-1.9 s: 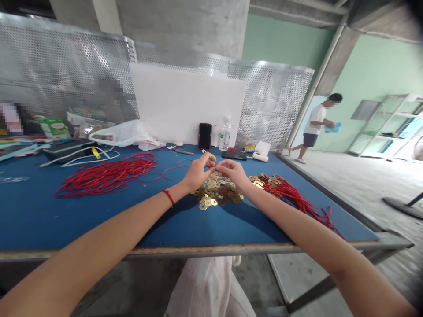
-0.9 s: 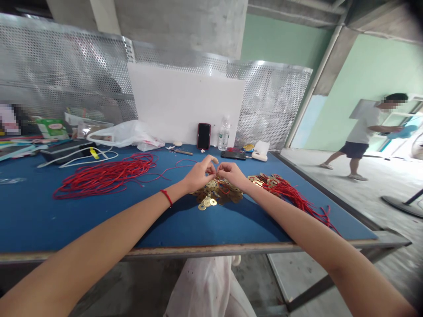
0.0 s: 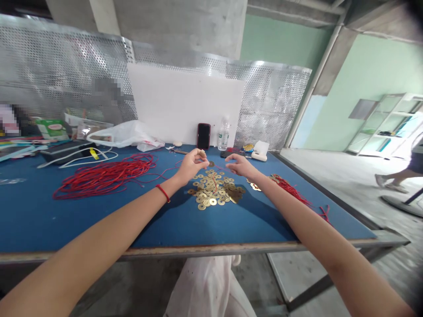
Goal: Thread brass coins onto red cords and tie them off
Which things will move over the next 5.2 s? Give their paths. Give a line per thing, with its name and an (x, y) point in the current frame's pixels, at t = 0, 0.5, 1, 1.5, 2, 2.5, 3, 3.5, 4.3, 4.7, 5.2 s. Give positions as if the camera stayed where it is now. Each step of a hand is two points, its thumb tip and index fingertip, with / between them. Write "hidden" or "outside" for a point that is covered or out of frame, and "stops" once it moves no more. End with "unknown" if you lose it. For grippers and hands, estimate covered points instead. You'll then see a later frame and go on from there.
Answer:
red cord: (217, 168) (217, 172) (224, 160) (222, 173) (219, 173) (217, 169) (221, 162) (216, 155) (220, 161) (220, 163) (220, 165)
brass coin: (211, 164) (211, 163) (213, 166) (214, 168) (215, 170) (205, 161) (207, 159) (208, 149) (214, 156) stops
left hand: (210, 163)/(205, 158) (210, 163)/(205, 158) (210, 167)/(208, 160) (213, 169)/(210, 162) (213, 170)/(211, 163) (205, 161)/(201, 156) (205, 159)/(200, 155) (206, 148)/(201, 147) (213, 157)/(211, 153) stops
right hand: (225, 166)/(225, 162) (220, 176)/(221, 180) (239, 152)/(238, 156) (228, 157)/(228, 158) (218, 168)/(218, 173) (253, 135)/(250, 142) (234, 155)/(233, 156) (221, 152)/(220, 151) (221, 153)/(218, 154) (220, 156)/(217, 158) (221, 157)/(218, 158)

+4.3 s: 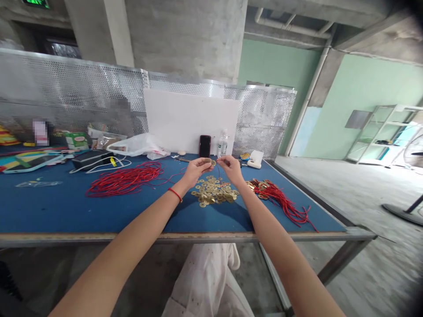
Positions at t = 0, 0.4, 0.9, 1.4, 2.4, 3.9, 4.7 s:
red cord: (218, 167) (218, 169) (218, 171) (218, 169) (223, 163) (206, 185) (205, 181)
left hand: (212, 164)/(211, 161) (212, 164)/(211, 161) (212, 165)/(211, 162) (212, 165)/(212, 162) (209, 164)/(202, 163) (216, 180)/(215, 178) (214, 178)/(212, 174)
right hand: (219, 161)/(216, 162) (218, 164)/(216, 165) (219, 164)/(216, 165) (218, 164)/(215, 165) (239, 159)/(236, 161) (220, 184)/(219, 182) (220, 182)/(221, 183)

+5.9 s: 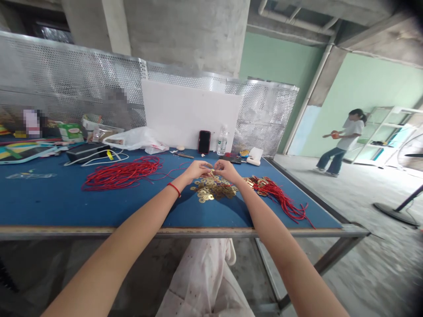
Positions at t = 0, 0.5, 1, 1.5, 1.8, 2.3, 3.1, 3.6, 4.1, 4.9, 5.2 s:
red cord: (210, 173) (211, 172) (213, 171) (216, 168) (218, 164) (219, 168) (213, 171) stops
right hand: (214, 173)/(214, 170) (213, 173)/(216, 170) (215, 172)/(214, 168) (227, 158)/(226, 156) (233, 156)/(232, 149) (242, 153)/(242, 152) (221, 160)/(221, 160) (218, 165)/(217, 166) (218, 166)/(217, 166) (218, 166)/(217, 166) (214, 169)/(213, 170)

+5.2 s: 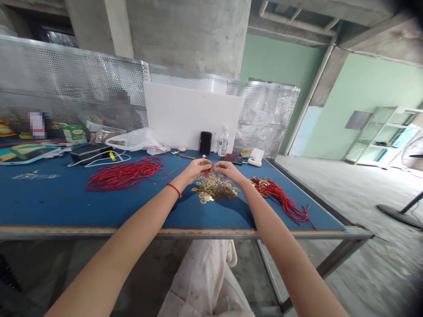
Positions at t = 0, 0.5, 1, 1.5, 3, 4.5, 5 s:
red cord: (211, 171) (213, 172) (224, 165) (215, 169) stops
brass coin: (212, 166) (209, 164) (204, 164) (205, 166) (205, 166) (209, 165) (212, 167)
left hand: (213, 166)/(210, 164) (216, 170)/(212, 165) (204, 163)/(201, 158) (205, 166)/(203, 161) (208, 165)/(205, 162) (213, 166)/(212, 165) (217, 171)/(214, 166)
right hand: (215, 170)/(214, 171) (214, 169)/(217, 175) (246, 160)/(243, 160) (222, 165)/(225, 163) (221, 160)/(219, 166) (214, 167)/(219, 171) (217, 169)/(217, 171)

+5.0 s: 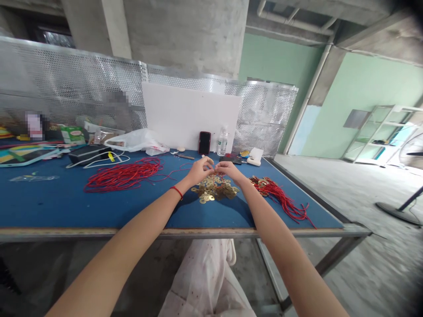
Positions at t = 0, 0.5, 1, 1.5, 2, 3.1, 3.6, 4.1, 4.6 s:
red cord: (215, 172) (226, 167) (212, 173) (212, 175) (216, 172) (208, 180) (209, 174) (210, 174) (212, 171)
brass coin: hidden hidden hidden hidden hidden (217, 177) (213, 171) (212, 172) (212, 168)
left hand: (216, 171)/(212, 166) (213, 166)/(208, 163) (215, 169)/(211, 167) (216, 168)/(213, 169) (219, 173)/(217, 172) (216, 177)/(213, 176) (215, 173)/(212, 172) (217, 171)/(213, 172) (215, 168)/(211, 168)
right hand: (216, 169)/(216, 170) (248, 159)/(252, 158) (212, 167)/(218, 175) (212, 168)/(215, 172) (214, 164)/(216, 165) (217, 176)/(219, 175) (214, 170)/(216, 169) (213, 171)/(216, 170) (215, 167)/(213, 167)

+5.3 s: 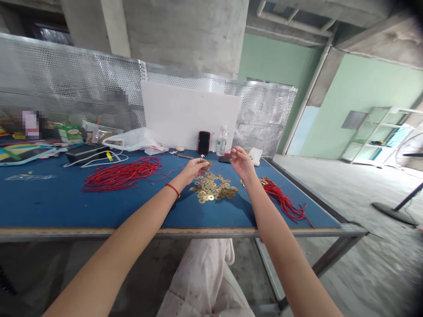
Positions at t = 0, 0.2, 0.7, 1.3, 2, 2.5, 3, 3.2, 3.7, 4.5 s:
right hand: (235, 152)/(236, 148) (231, 153)/(232, 147) (217, 167)/(216, 161) (229, 153)/(230, 160) (247, 144)/(241, 150) (219, 162)/(218, 158) (218, 165)/(217, 165) (219, 164)/(219, 164) (219, 164)/(218, 164) (217, 168)/(216, 167)

